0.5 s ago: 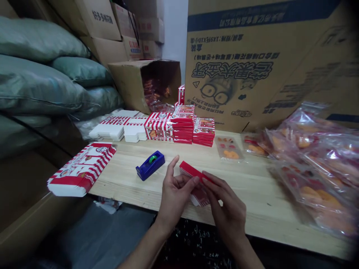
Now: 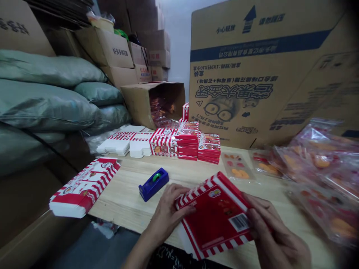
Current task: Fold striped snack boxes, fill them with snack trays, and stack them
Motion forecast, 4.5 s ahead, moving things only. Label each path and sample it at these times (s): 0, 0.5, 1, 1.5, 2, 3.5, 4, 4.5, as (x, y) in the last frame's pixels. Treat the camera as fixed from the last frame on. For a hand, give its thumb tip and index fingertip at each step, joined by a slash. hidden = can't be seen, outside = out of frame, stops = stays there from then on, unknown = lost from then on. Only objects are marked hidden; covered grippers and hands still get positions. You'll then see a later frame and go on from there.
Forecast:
red and white striped snack box: (214, 217) (199, 210) (200, 208) (209, 190) (198, 209) (217, 232) (214, 233) (210, 227)
clear wrapped snack tray: (237, 166) (237, 166) (240, 163) (218, 219) (130, 223) (165, 225) (164, 224) (172, 214)
left hand: (195, 208)/(195, 196) (190, 196)/(191, 193) (183, 197)/(185, 188) (206, 219)/(203, 202) (130, 228)/(125, 226) (165, 224)/(160, 226) (162, 223)/(159, 223) (173, 210)/(173, 202)
right hand: (250, 217)/(239, 199) (231, 203)/(229, 195) (242, 172)/(243, 169) (258, 209)/(256, 213) (205, 237)/(185, 195) (210, 252)/(199, 204) (207, 254)/(198, 206) (200, 248)/(196, 202)

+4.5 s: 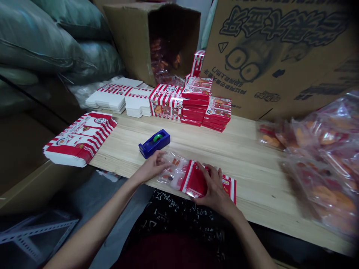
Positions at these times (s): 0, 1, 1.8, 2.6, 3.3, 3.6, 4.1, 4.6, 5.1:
red and white striped snack box: (208, 183) (208, 213) (202, 230) (201, 230) (204, 227) (206, 230) (205, 226) (203, 230) (205, 230)
clear wrapped snack tray: (173, 170) (213, 175) (208, 207) (208, 208) hidden hidden hidden hidden hidden
left hand: (174, 168)/(173, 160) (192, 188)/(189, 164) (188, 205)/(193, 210) (192, 201)/(192, 197) (192, 204)/(200, 202) (196, 205)/(206, 200) (198, 201)/(207, 198) (190, 217)/(204, 202) (199, 214)/(214, 208)
right hand: (195, 195)/(198, 162) (226, 203)/(232, 181) (219, 208)/(223, 222) (221, 211)/(217, 203) (226, 218)/(211, 209) (218, 217)/(211, 206) (215, 208)/(207, 200) (218, 219)/(208, 205) (217, 226)/(210, 205)

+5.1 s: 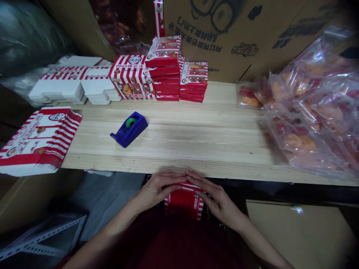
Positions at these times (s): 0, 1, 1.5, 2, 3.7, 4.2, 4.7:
red and white striped snack box: (184, 200) (188, 198) (189, 200) hidden (209, 40) (194, 66) (194, 66)
red and white striped snack box: (38, 138) (38, 138) (38, 138) (38, 138) hidden hidden outside
left hand: (180, 187)/(192, 179) (178, 179)/(182, 175) (118, 131)/(116, 136) (113, 132)/(114, 138) unknown
right hand: (197, 193)/(188, 177) (197, 184)/(192, 180) (200, 189)/(194, 183) unknown

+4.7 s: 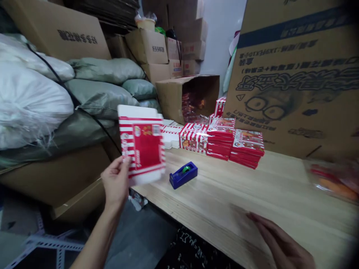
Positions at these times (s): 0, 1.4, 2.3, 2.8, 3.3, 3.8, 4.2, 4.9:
red and white striped snack box: (142, 145) (251, 254) outside outside outside outside outside outside
left hand: (130, 160)/(130, 156) outside/(235, 234) (217, 225)/(214, 215) (215, 222)/(215, 220) (218, 219)/(213, 203) (219, 226)/(227, 225) (228, 243)/(234, 234) (224, 237)/(236, 237)
right hand: (256, 229)/(249, 218) (242, 264)/(241, 248) outside/(244, 264) (260, 253)/(251, 239) (262, 248)/(260, 236) (257, 251)/(249, 243) (257, 264)/(249, 252) (254, 258)/(243, 246)

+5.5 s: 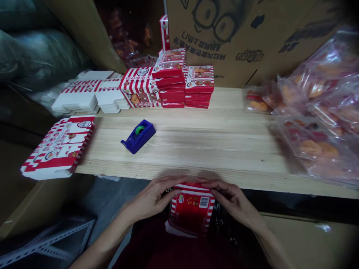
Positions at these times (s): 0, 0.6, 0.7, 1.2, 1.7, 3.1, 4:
red and white striped snack box: (191, 209) (186, 216) (186, 218) (186, 210) (196, 173) (187, 162) (193, 156)
clear wrapped snack tray: (311, 143) (311, 143) (311, 143) (311, 143) (311, 143) (311, 143) (295, 126)
left hand: (179, 192)/(190, 177) (158, 175)/(161, 158) (134, 149)/(130, 137) (126, 139)/(125, 142) (119, 146)/(119, 150) (186, 146)/(193, 143) (192, 142)/(175, 115)
right hand: (209, 191)/(200, 185) (199, 191)/(191, 187) (200, 192)/(193, 189) (201, 195)/(194, 189) (240, 170)/(240, 159) (216, 152)/(210, 149) outside/(330, 137)

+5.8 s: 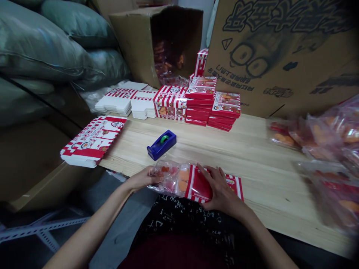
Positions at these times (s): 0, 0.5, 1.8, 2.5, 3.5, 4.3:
red and white striped snack box: (213, 186) (212, 188) (210, 195) (206, 199) (202, 232) (198, 226)
clear wrapped snack tray: (163, 179) (164, 177) (170, 175) (179, 183) (203, 211) (199, 206)
right hand: (204, 200)/(198, 166) (205, 202)/(197, 167) (200, 208)/(195, 174) (195, 210)/(202, 175) unknown

